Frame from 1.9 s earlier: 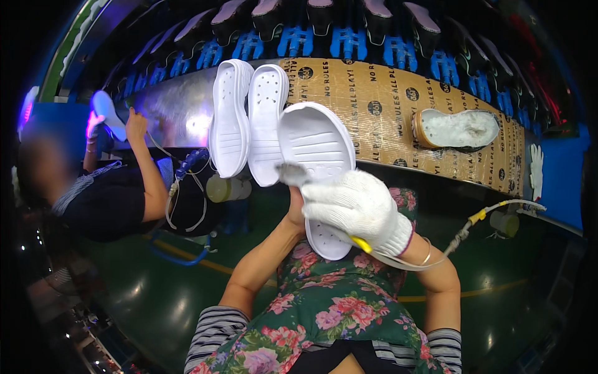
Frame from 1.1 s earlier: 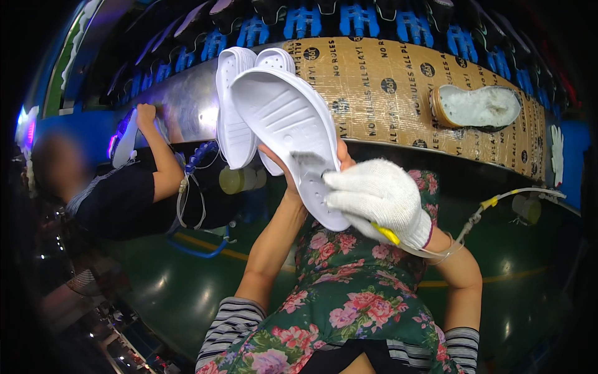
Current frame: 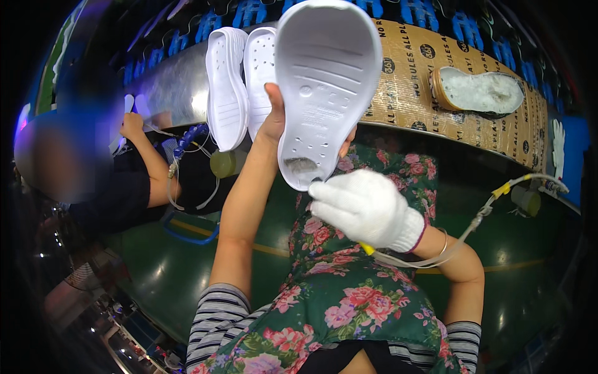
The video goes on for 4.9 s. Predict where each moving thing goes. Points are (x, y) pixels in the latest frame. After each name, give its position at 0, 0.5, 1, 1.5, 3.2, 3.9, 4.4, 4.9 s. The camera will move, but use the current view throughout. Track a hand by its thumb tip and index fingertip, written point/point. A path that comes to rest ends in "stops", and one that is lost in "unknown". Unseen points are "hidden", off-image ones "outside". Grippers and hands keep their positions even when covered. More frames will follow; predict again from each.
glue brush with yellow-taped handle: (336, 210) (339, 207) (398, 136) (395, 132) (343, 187) (349, 190) (341, 221) (341, 230)
white shoe sole: (320, 108) (363, 126) (296, 68) (346, 139) (298, 102) (311, 92) (344, 97) (389, 120)
left hand: (240, 86)/(349, 80) (354, 104)/(366, 120) (279, 55)/(298, 37) (300, 160)/(365, 136) (256, 124)/(323, 89) (247, 112)/(348, 94) (253, 105)/(371, 115) (292, 90)/(372, 98)
right hand: (327, 216)/(319, 206) (334, 212)/(325, 205) (391, 141)/(391, 125) (383, 139)/(385, 119) (334, 203)/(324, 192) (341, 202)/(330, 197) (339, 229)/(322, 219) (331, 234)/(321, 225)

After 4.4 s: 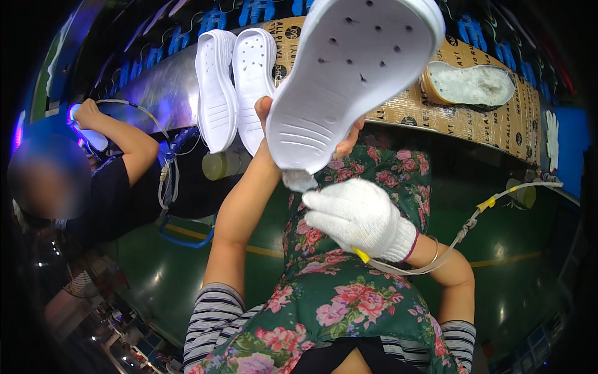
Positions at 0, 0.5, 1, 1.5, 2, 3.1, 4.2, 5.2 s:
glue brush with yellow-taped handle: (331, 219) (331, 228) (348, 182) (345, 206) (403, 96) (356, 191) (437, 165) (428, 146)
white shoe sole: (329, 93) (376, 116) (332, 82) (330, 82) (334, 105) (329, 80) hidden hidden
left hand: (239, 105)/(357, 111) (277, 89)/(358, 94) (229, 93)/(349, 91) (251, 85)/(351, 78) (284, 97)/(351, 92) (260, 99)/(358, 84) unknown
right hand: (330, 227)/(311, 217) (322, 232)/(311, 223) (338, 193)/(326, 181) (327, 214)/(324, 206) (383, 93)/(382, 77) (355, 204)/(337, 191) (428, 163)/(432, 152) (417, 145)/(418, 130)

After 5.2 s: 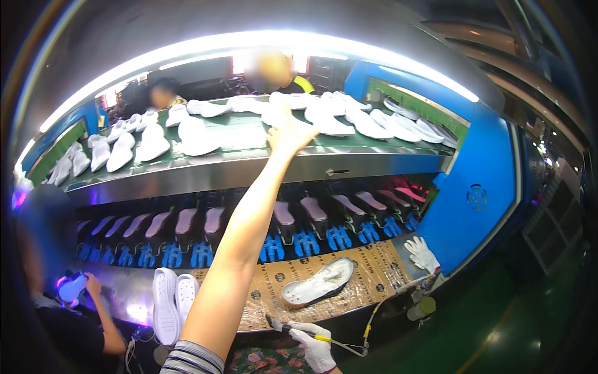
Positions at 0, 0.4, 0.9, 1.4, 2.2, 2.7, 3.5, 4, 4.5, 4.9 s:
glue brush with yellow-taped handle: (299, 330) (292, 330) (289, 322) (254, 334) (248, 326) (239, 350) (242, 348) (240, 369) (254, 354) (255, 355)
white shoe sole: hidden hidden (122, 203) (222, 363) (249, 343) (240, 341) (210, 328) (205, 318) (224, 300) (255, 303)
left hand: (320, 127)/(281, 95) (258, 134)/(244, 103) (108, 217)/(103, 201) (206, 319)/(214, 316) (219, 337)/(254, 326) (213, 336)/(244, 326) (180, 327)/(233, 326) (175, 315)/(218, 307) (183, 285)/(240, 290) (222, 288)/(265, 306)
right hand: (291, 332)/(290, 324) (286, 331)/(285, 324) (279, 320)/(280, 314) (247, 341)/(245, 328) (248, 336)/(236, 323) (238, 354)/(228, 348) (238, 356)/(231, 348) (238, 373)/(228, 367) (249, 362)/(241, 354) (252, 363)/(241, 355)

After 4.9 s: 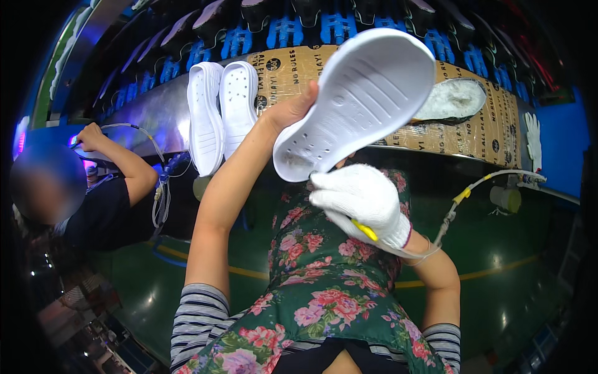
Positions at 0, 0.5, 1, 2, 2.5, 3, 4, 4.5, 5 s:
glue brush with yellow-taped handle: (335, 200) (349, 182) (353, 147) (338, 157) (312, 185) (325, 180) (332, 197) (319, 218) (333, 188)
white shoe sole: (350, 108) (333, 90) (299, 149) (314, 156) (299, 134) (279, 117) (332, 109) (354, 113) (315, 92)
left hand: (296, 77)/(363, 113) (292, 55)/(348, 69) (252, 148)/(305, 132) (283, 169)/(325, 150) (258, 146)/(318, 120) (239, 132)/(306, 102) (246, 103)/(344, 111) (253, 96)/(350, 99) (235, 92)/(339, 91)
right hand: (326, 210)/(313, 200) (335, 189)/(332, 179) (348, 149)/(347, 135) (329, 169)/(321, 148) (303, 192)/(294, 180) (315, 196)/(304, 186) (320, 215)/(312, 206) (318, 226)/(305, 223) (318, 198)/(314, 190)

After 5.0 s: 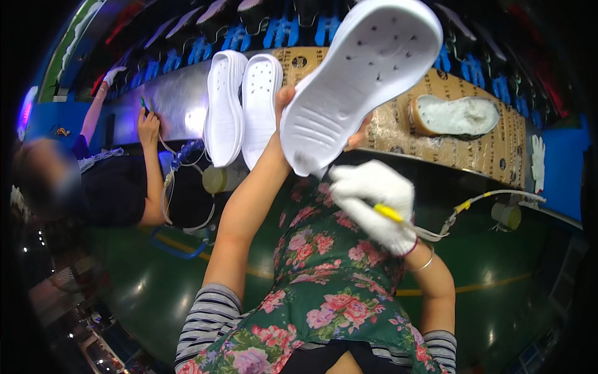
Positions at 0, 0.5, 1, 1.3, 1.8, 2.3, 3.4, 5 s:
glue brush with yellow-taped handle: (353, 190) (424, 113) (381, 192) (446, 181) (412, 167) (426, 144) (351, 154) (311, 219)
white shoe sole: (348, 93) (354, 121) (380, 77) hidden hidden hidden hidden hidden
white shoe sole: hidden hidden hidden hidden hidden outside (327, 175) (276, 133)
left hand: (264, 83)/(367, 95) (309, 113)/(368, 119) (305, 67)/(385, 76) unknown
right hand: (337, 199)/(335, 190) (410, 110)/(411, 101) (369, 200)/(367, 189) (443, 186)/(446, 174) (406, 170)/(406, 160) (422, 143)/(425, 132) (342, 163)/(335, 144) (311, 227)/(299, 218)

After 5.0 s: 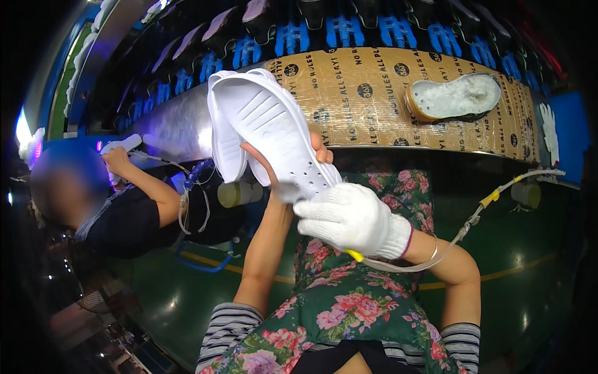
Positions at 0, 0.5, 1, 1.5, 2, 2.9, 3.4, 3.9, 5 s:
glue brush with yellow-taped handle: (320, 223) (333, 206) (324, 228) (340, 208) (389, 150) (362, 145) (335, 180) (346, 160) (338, 226)
white shoe sole: (278, 142) (274, 129) (327, 128) (356, 138) (299, 110) (347, 158) (326, 149) (300, 130) (338, 100)
left hand: (231, 151)/(307, 130) (222, 128)/(298, 96) (275, 112)/(348, 126) (347, 114)/(357, 122) (272, 109)/(294, 84) (314, 173)/(354, 148) (296, 164)/(338, 143) (266, 149)/(318, 114) (254, 110)/(352, 95)
right hand: (320, 230)/(307, 222) (326, 217)/(314, 212) (325, 234)/(311, 227) (336, 208)/(325, 204) (389, 152)/(386, 138) (356, 157)/(341, 136) (331, 183)/(317, 170) (336, 184)/(327, 170) (337, 232)/(322, 226)

